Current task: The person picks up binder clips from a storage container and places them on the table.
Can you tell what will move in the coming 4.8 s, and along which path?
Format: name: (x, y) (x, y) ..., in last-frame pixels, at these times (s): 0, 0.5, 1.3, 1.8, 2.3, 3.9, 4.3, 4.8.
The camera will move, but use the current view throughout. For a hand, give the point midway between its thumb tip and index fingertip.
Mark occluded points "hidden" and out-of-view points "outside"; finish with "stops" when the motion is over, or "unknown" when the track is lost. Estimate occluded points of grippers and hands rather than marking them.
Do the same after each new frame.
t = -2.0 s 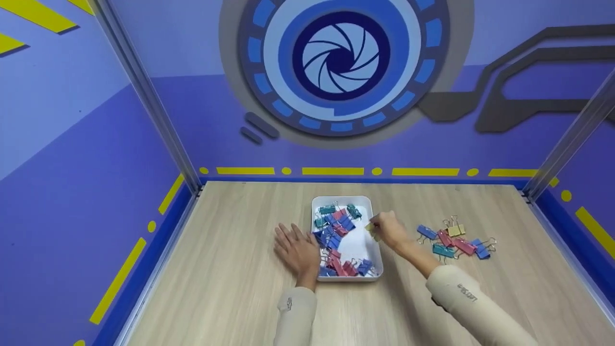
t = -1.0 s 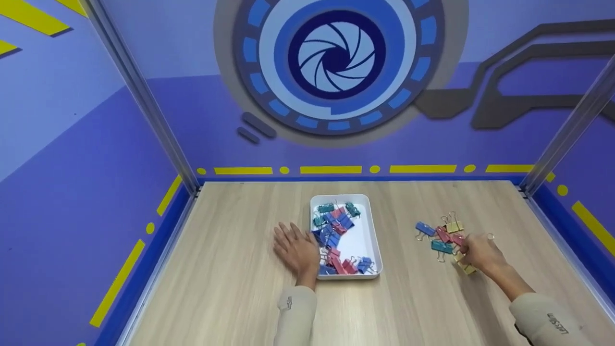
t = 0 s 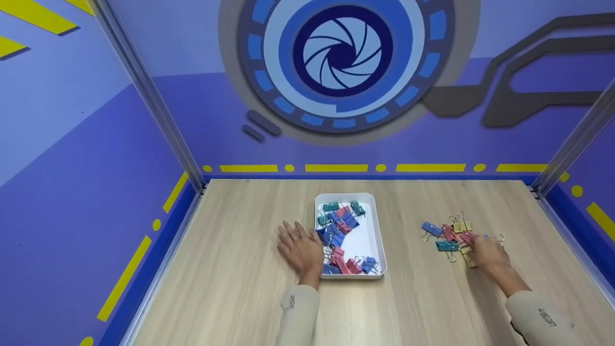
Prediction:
blue binder clip: (368, 264) (368, 264) (367, 266) (367, 263) (369, 250) (462, 266) (461, 262) (463, 260)
right hand: (476, 252) (410, 236) (368, 272) (371, 266) (371, 254) (469, 274) (469, 268) (457, 258)

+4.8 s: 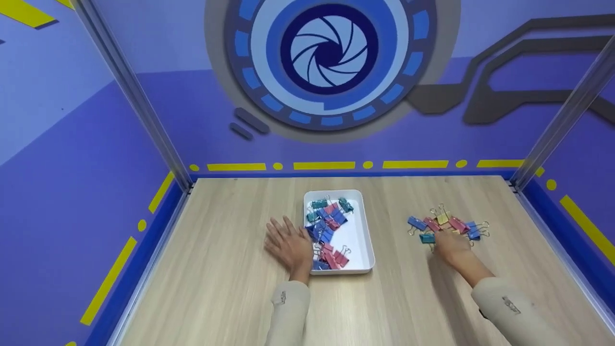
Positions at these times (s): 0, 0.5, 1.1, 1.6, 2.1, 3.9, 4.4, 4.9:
pink binder clip: (340, 259) (340, 259) (341, 259) (344, 261) (343, 262) hidden (504, 272) (470, 259)
right hand: (441, 250) (366, 240) (344, 261) stops

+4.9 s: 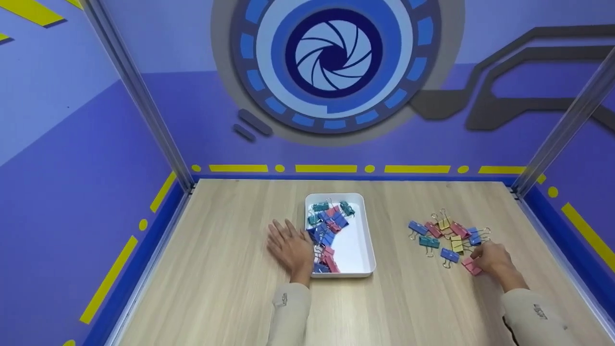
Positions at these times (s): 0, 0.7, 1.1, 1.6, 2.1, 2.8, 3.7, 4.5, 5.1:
blue binder clip: (339, 220) (339, 220) (339, 220) (339, 221) (344, 232) (349, 242) (389, 212) (406, 231) (408, 244)
right hand: (474, 264) (417, 202) (356, 213) (345, 219) (349, 229) (353, 240) (392, 211) (410, 232) (413, 242)

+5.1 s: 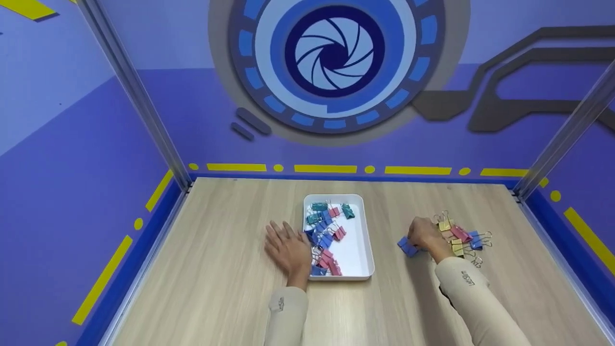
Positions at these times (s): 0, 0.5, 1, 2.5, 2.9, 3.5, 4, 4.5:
teal binder clip: (348, 210) (348, 210) (342, 208) (348, 244) (351, 246) (391, 230) (428, 258) (429, 259)
pink binder clip: (339, 234) (339, 234) (339, 234) (349, 259) (357, 269) stops
right hand: (413, 245) (384, 210) (344, 214) (356, 247) (356, 245) (394, 231) (430, 259) (431, 263)

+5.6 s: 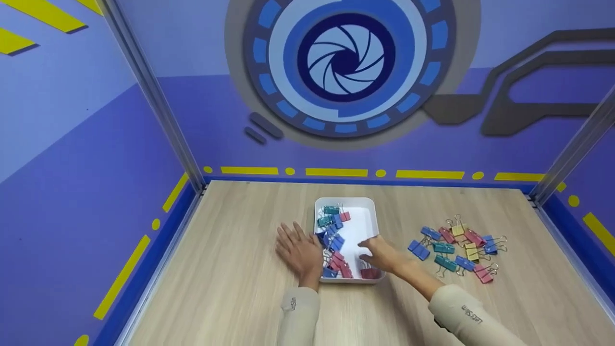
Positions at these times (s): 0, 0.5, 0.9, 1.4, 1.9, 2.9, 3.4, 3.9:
pink binder clip: (369, 273) (370, 274) (368, 274) (367, 273) (372, 252) (430, 274) stops
right hand: (364, 255) (367, 269) (369, 269) (367, 270) (370, 256) (427, 275) (430, 267) (385, 234)

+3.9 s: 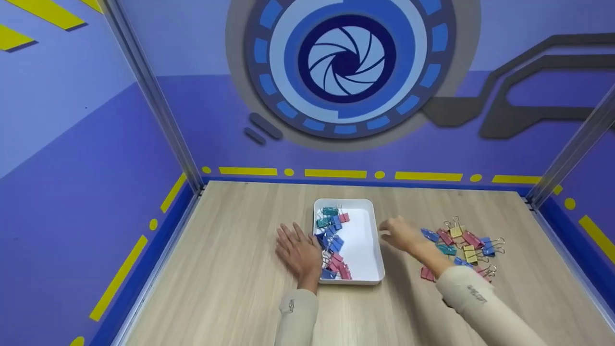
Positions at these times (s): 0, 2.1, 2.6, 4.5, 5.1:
blue binder clip: (336, 244) hidden (395, 238) hidden (452, 278)

